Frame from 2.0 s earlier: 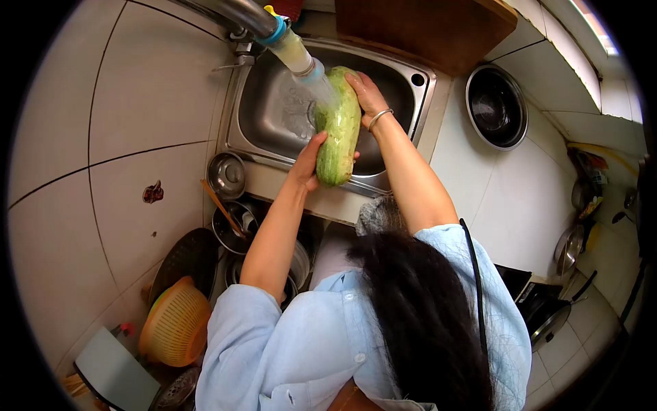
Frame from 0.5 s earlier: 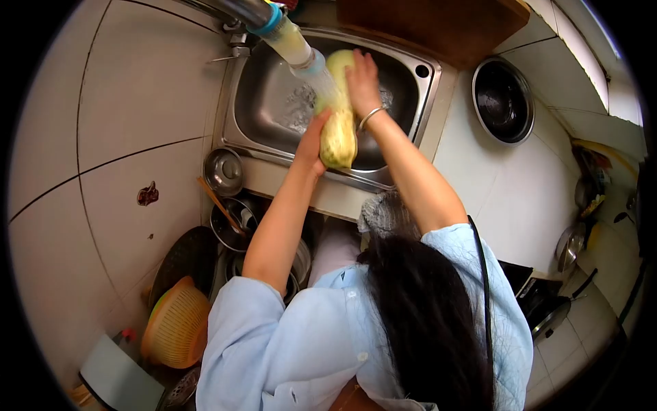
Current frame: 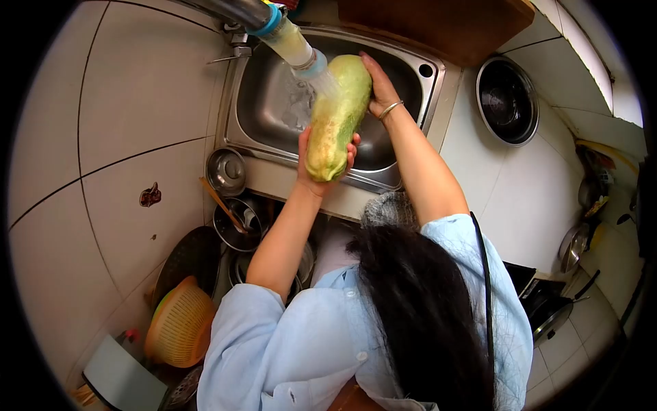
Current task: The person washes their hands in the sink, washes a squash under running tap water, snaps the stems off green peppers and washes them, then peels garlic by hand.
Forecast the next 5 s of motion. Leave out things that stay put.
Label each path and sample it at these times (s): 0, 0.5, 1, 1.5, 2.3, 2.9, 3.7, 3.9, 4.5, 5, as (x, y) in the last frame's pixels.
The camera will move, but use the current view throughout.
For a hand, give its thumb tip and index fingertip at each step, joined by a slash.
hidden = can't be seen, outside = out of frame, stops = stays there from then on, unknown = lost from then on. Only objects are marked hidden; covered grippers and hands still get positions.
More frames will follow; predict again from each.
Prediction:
large green squash: (337, 117) (328, 108) (330, 105) (305, 102) (283, 118) (299, 130) (280, 106) (273, 95) (247, 108) (228, 122)
left hand: (311, 124)/(351, 122) (316, 105)/(335, 100) (322, 102)/(338, 96) (284, 83)/(311, 70) (306, 101)/(330, 91) (301, 89)/(321, 80) (306, 96)/(321, 88) (296, 85)/(310, 79) (267, 94)/(275, 91) (248, 91)/(255, 88)
right hand: (360, 59)/(351, 56) (327, 90)/(344, 56) (337, 107)/(351, 84) (345, 105)/(345, 101) (335, 124)/(343, 89) (365, 124)/(376, 93) (366, 77)/(392, 56) (382, 66)/(400, 54) (364, 85)/(375, 78) (353, 104)/(356, 94)

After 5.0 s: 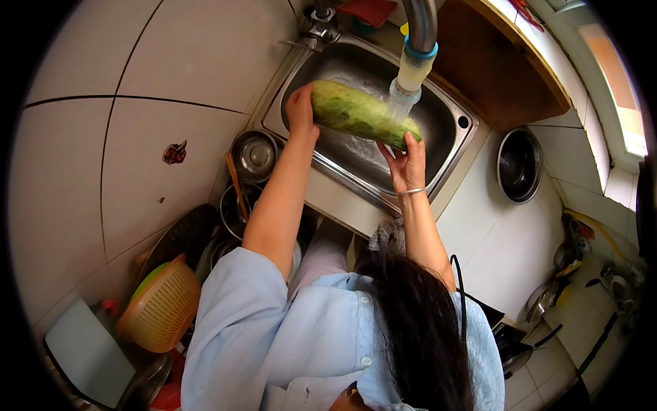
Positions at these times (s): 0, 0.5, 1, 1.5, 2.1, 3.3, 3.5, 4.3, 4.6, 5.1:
large green squash: (363, 114) (367, 126) (368, 140) (368, 140) (368, 140) (368, 140) (368, 140) (382, 133) (400, 195) (539, 209)
left hand: (310, 84)/(313, 85) (340, 101)/(330, 99) (385, 122)/(388, 113) (348, 112)/(353, 109) (383, 108)/(382, 102) (281, 43)/(286, 36) (340, 100)/(340, 98) (357, 109)/(370, 113) (373, 160)/(377, 159) (521, 219)/(523, 176)
right hand: (409, 134)/(409, 125) (407, 145)/(411, 144) (403, 133)/(405, 122) (370, 142)/(379, 124) (387, 118)/(384, 110) (314, 67)/(316, 54) (372, 105)/(378, 92) (365, 121)/(374, 111) (387, 149)/(397, 131) (548, 184)/(546, 179)

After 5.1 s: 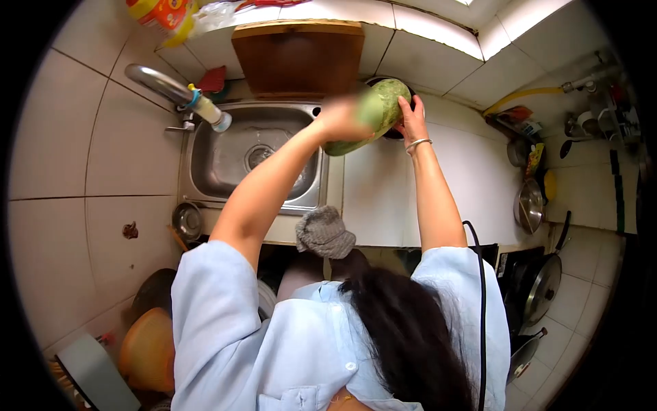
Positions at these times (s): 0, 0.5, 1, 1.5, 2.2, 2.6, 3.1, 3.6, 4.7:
large green squash: (368, 116) (383, 101) (374, 103) (374, 98) (366, 98) (376, 99) stops
bunch of long green peppers: hidden hidden hidden hidden (244, 344) (244, 344) (244, 344) (244, 344) (233, 325)
left hand: (373, 139)/(361, 108) (375, 114)/(378, 88) (358, 105)/(350, 106) (356, 99)/(347, 95) (322, 120)/(312, 116) (259, 184)/(242, 176) (220, 289)/(212, 283) (219, 345)/(213, 340) (242, 326)/(223, 320)
right hand: (400, 97)/(411, 97) (404, 104)/(412, 104) (404, 105)/(414, 90) (403, 106)/(416, 93) (361, 100)/(355, 94) (262, 172)/(251, 158) (215, 288)/(209, 282) (220, 339)/(219, 335) (230, 338)/(227, 335)

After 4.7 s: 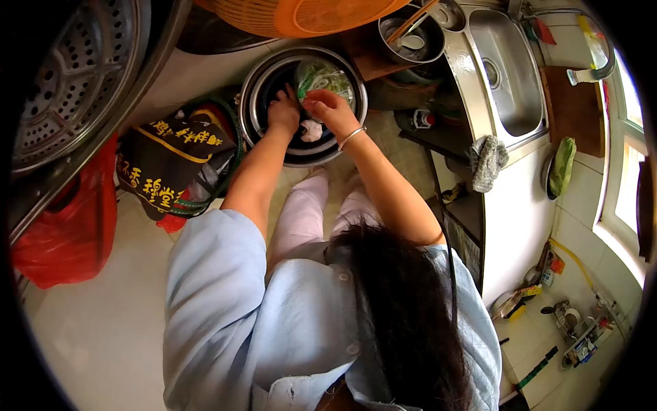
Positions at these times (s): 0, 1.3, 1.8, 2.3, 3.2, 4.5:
gray knitted dishcloth: (488, 162) (488, 162) (488, 162) (501, 181) (515, 226) (515, 226)
bunch of long green peppers: (294, 101) (392, 133) (499, 154) (526, 175) (524, 186) (531, 187)
left hand: (292, 112)/(288, 84) (403, 147)/(407, 118) (499, 164)/(500, 150) (522, 183)/(523, 174) (525, 193)/(523, 190) (525, 184)/(526, 179)
right hand: (312, 104)/(307, 97) (410, 119)/(402, 107) (497, 151)/(493, 140) (502, 162)/(503, 157) (524, 191)/(524, 185) (539, 187)/(536, 183)

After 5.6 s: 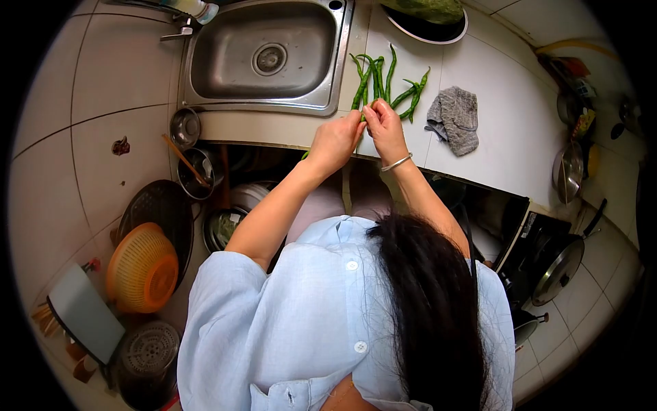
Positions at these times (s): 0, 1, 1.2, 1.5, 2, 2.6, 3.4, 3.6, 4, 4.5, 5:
bunch of long green peppers: (374, 87) (374, 87) (374, 87) (374, 95) (380, 100) (386, 99) (378, 94) (386, 99) (388, 89) (378, 94) (377, 97)
left hand: (362, 126)/(356, 122) (360, 110)/(351, 112) (366, 104)/(359, 111) (367, 102)/(361, 108) (388, 117)/(396, 111) (389, 91)/(397, 84) (390, 110)/(398, 101) (389, 105)/(390, 96) (387, 80)/(380, 81) (385, 97)/(380, 101) (383, 99)/(377, 105)
right hand: (363, 108)/(368, 118) (387, 103)/(382, 107) (377, 108)/(371, 113) (368, 124)/(367, 131) (399, 121)/(403, 124) (403, 102)/(396, 117) (374, 124)/(382, 124) (390, 104)/(392, 116) (404, 80)/(400, 80) (392, 82)/(392, 88) (403, 84)/(398, 88)

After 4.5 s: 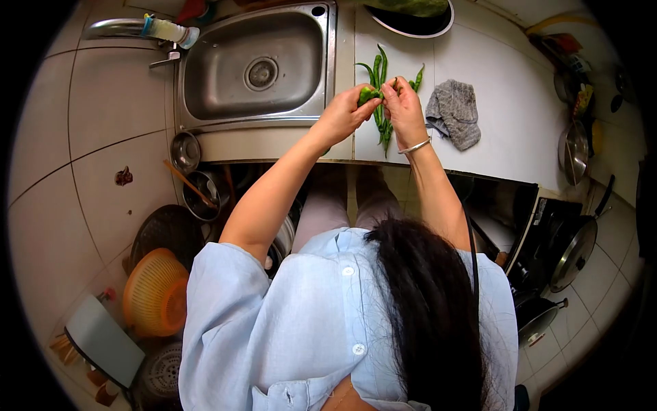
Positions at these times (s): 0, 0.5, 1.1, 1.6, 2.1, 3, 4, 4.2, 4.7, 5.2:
bunch of long green peppers: (372, 99) (370, 102) (368, 113) (367, 114) (369, 104) (364, 104) (376, 116) (377, 111) (375, 104) (373, 104)
left hand: (379, 101)/(375, 105) (377, 104)/(372, 110) (372, 122)/(362, 127) (373, 125)/(364, 130) (368, 113)/(368, 105) (372, 114)/(367, 115) (385, 121)/(381, 119) (391, 114)/(387, 116) (394, 95)/(396, 101) (390, 105)/(387, 106)
right hand: (384, 84)/(385, 91) (395, 86)/(391, 90) (376, 117)/(379, 111) (375, 115)/(377, 113) (391, 107)/(389, 111) (408, 106)/(401, 101) (394, 109)/(396, 115) (398, 102)/(402, 109) (410, 91)/(404, 85) (397, 98)/(401, 91)

